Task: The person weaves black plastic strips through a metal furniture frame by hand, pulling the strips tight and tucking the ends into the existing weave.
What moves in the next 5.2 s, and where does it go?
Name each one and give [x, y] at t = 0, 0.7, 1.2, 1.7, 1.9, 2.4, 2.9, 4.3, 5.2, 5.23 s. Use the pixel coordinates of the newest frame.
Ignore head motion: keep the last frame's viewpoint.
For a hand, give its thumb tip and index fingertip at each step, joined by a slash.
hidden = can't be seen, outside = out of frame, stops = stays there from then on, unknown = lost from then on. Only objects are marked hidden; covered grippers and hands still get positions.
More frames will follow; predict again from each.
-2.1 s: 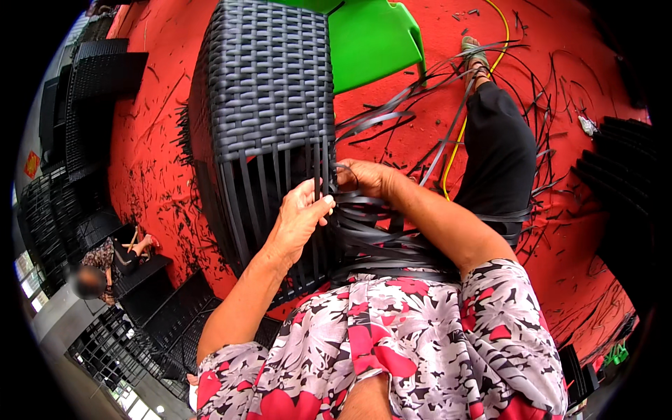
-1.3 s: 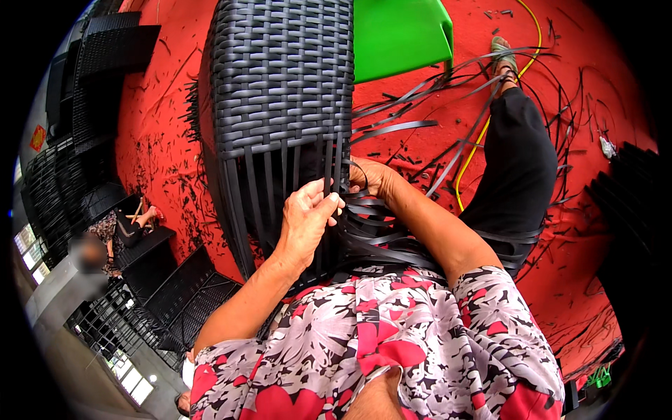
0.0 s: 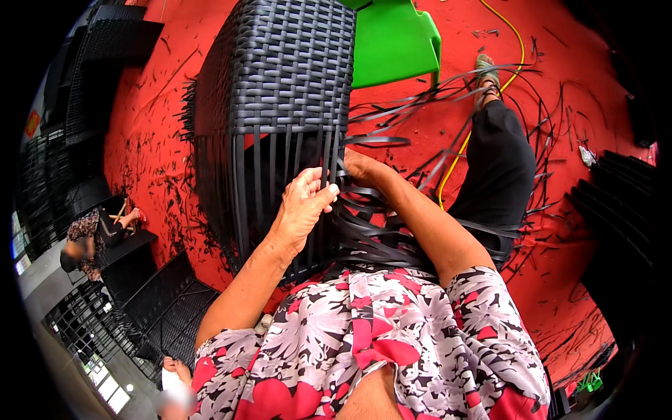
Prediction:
partly woven black wicker furniture frame: [275, 131] [272, 129] [278, 129] [279, 129] [278, 129] [273, 135] [264, 140] [185, 144] [126, 210] [127, 208]
bunch of long black plastic strips: [373, 215] [430, 211] [393, 218] [391, 218] [390, 219] [385, 224] [373, 219] [317, 217] [209, 260] [210, 263]
left hand: [332, 184]/[331, 175] [326, 178]/[328, 168] [322, 176]/[324, 169] [318, 177]/[322, 171] [322, 183]/[318, 170] [319, 186]/[311, 165] [210, 252]/[184, 236] [177, 261]/[184, 244] [164, 283]/[169, 264] [167, 284]/[174, 266]
right hand: [324, 175]/[326, 175] [631, 232]/[637, 226] [363, 169]/[363, 164] [334, 183]/[324, 178] [330, 193]/[323, 190] [328, 199]/[325, 199] [345, 159]/[352, 167] [234, 134]/[240, 144] [145, 232]/[178, 221] [149, 240]/[183, 230]

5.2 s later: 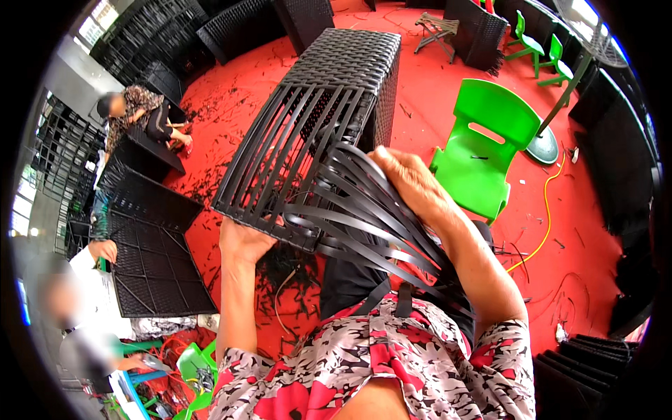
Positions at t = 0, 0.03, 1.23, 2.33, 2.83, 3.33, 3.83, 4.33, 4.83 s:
partly woven black wicker furniture frame: [320, 121] [322, 121] [333, 124] [326, 123] [330, 121] [332, 120] [333, 123] [333, 108] [333, 108]
bunch of long black plastic strips: [373, 210] [376, 212] [384, 225] [382, 217] [406, 232] [394, 219] [405, 202] [417, 206] [437, 188]
left hand: [235, 195]/[259, 188] [234, 199]/[259, 194] [335, 166]/[347, 145] [330, 169]/[342, 150] [343, 169]/[344, 142] [338, 163]/[350, 143] [340, 133]/[353, 117] [388, 180]/[421, 146] [432, 163]/[452, 98]
right hand: [375, 150]/[367, 171] [376, 156]/[366, 179] [366, 154]/[366, 145] [406, 183]/[403, 173] [558, 235]/[572, 210] [370, 184]/[362, 156] [398, 184]/[397, 184] [409, 191]/[398, 163] [447, 153]/[449, 139]

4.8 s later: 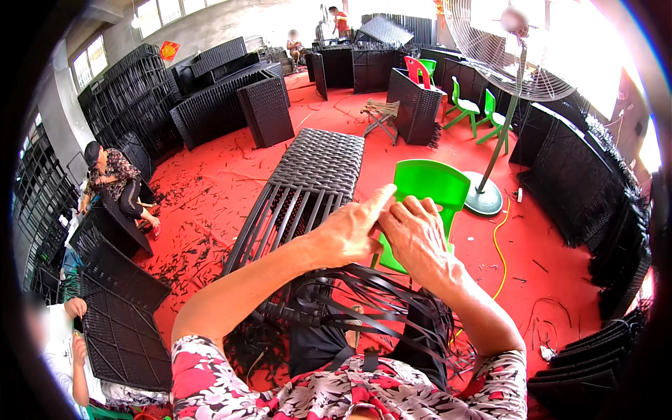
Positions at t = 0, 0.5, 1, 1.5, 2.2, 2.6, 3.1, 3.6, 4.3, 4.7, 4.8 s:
partly woven black wicker furniture frame: [304, 205] [304, 205] [304, 205] [304, 205] [304, 205] [304, 205] [304, 205] [304, 205] [300, 211] [292, 211] [294, 210]
bunch of long black plastic strips: [383, 257] [406, 235] [451, 239] [430, 242] [386, 236] [382, 230] [361, 251] [372, 254] [408, 265] [368, 267] [366, 265]
left hand: [377, 240]/[387, 189] [392, 220]/[381, 217] [372, 225]/[369, 222] [410, 232]/[410, 226] [357, 173]/[351, 191] [315, 159]/[325, 173] [364, 189]/[384, 200] [392, 222]/[387, 240] [289, 214]/[289, 212] [296, 256]/[293, 233] [296, 268]/[294, 247]
right hand: [388, 231]/[387, 221] [396, 223]/[379, 224] [576, 267]/[575, 273] [436, 202]/[434, 206] [445, 280]/[446, 277] [478, 301]/[479, 300] [430, 207]/[418, 187] [357, 206]/[371, 212] [444, 192]/[437, 210] [379, 224]/[390, 237] [373, 224]/[384, 240]

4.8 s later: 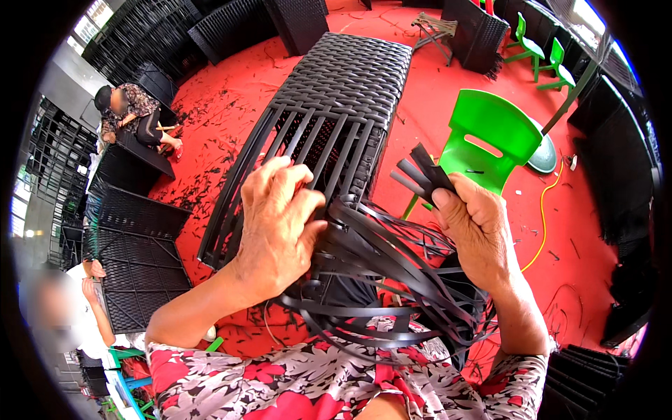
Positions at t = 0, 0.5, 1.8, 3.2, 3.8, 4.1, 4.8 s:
partly woven black wicker furniture frame: [322, 139] [331, 151] [361, 149] [375, 147] [372, 147] [374, 148] [375, 154]
bunch of long black plastic strips: [415, 247] [399, 237] [443, 261] [448, 263] [445, 269] [449, 269] [443, 276]
left hand: [318, 226]/[317, 201] [347, 253]/[335, 225] [391, 253]/[385, 241] [392, 256]/[395, 245] [393, 257]/[394, 247] [391, 258]/[393, 247] [388, 260]/[388, 240]
right hand: [436, 191]/[445, 212] [394, 188]/[405, 193] [449, 207]/[449, 234] [440, 207]/[435, 227] [419, 215]/[426, 223] [416, 212]/[429, 234] [407, 224]/[431, 217]

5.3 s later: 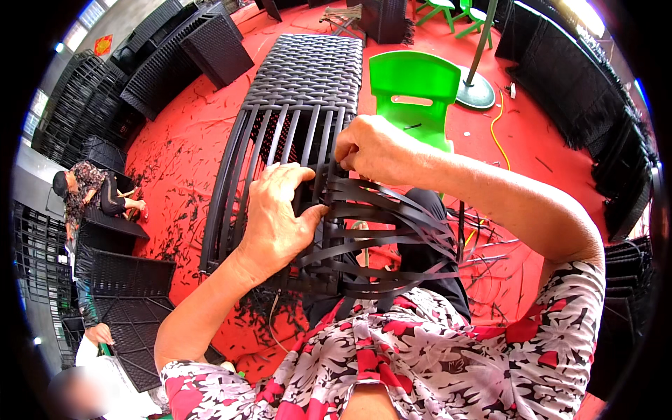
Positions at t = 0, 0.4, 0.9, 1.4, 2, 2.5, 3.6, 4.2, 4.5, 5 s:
partly woven black wicker furniture frame: [294, 134] [298, 134] [297, 126] [273, 146] [277, 147] stops
bunch of long black plastic strips: [394, 210] [391, 209] [400, 215] [377, 216] [380, 214] [386, 216] [381, 221] [383, 217] [379, 220] [386, 213]
left hand: [311, 206]/[308, 176] [323, 173]/[331, 156] [344, 172]/[352, 160] [346, 173]/[345, 164] [355, 171]/[351, 162] [350, 168]/[350, 158] [349, 173]/[343, 162] [355, 173]/[349, 159] [351, 174]/[339, 167] [346, 171]/[337, 162]
right hand: [351, 163]/[344, 162] [347, 162]/[351, 143] [344, 173]/[331, 103] [366, 163]/[349, 126] [361, 161]/[368, 174] [369, 161]/[362, 168] [348, 188]/[344, 175] [354, 226]/[350, 210] [358, 236]/[354, 220] [348, 223]/[345, 207]

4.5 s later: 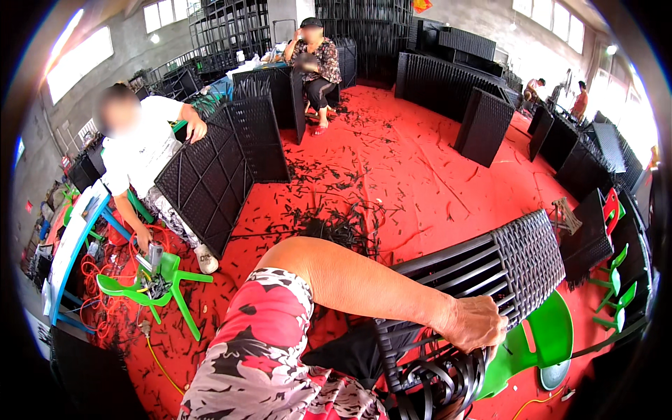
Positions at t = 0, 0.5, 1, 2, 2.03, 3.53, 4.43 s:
partly woven black wicker furniture frame: [476, 281] [475, 280] [475, 284] [498, 324] [486, 320] [486, 320] [496, 326]
bunch of long black plastic strips: [452, 380] [453, 379] [449, 381] [451, 411] [445, 407] [425, 398] [445, 381]
left hand: [482, 348]/[483, 337] [479, 340]/[483, 330] [478, 345]/[486, 335] [480, 383]/[495, 386] [478, 380]/[491, 383] [457, 356]/[483, 349] [454, 364]/[477, 339]
right hand: [428, 369]/[436, 359] [434, 357]/[444, 347] [440, 360]/[451, 348] [480, 366]/[475, 361] [475, 365]/[470, 359] unknown

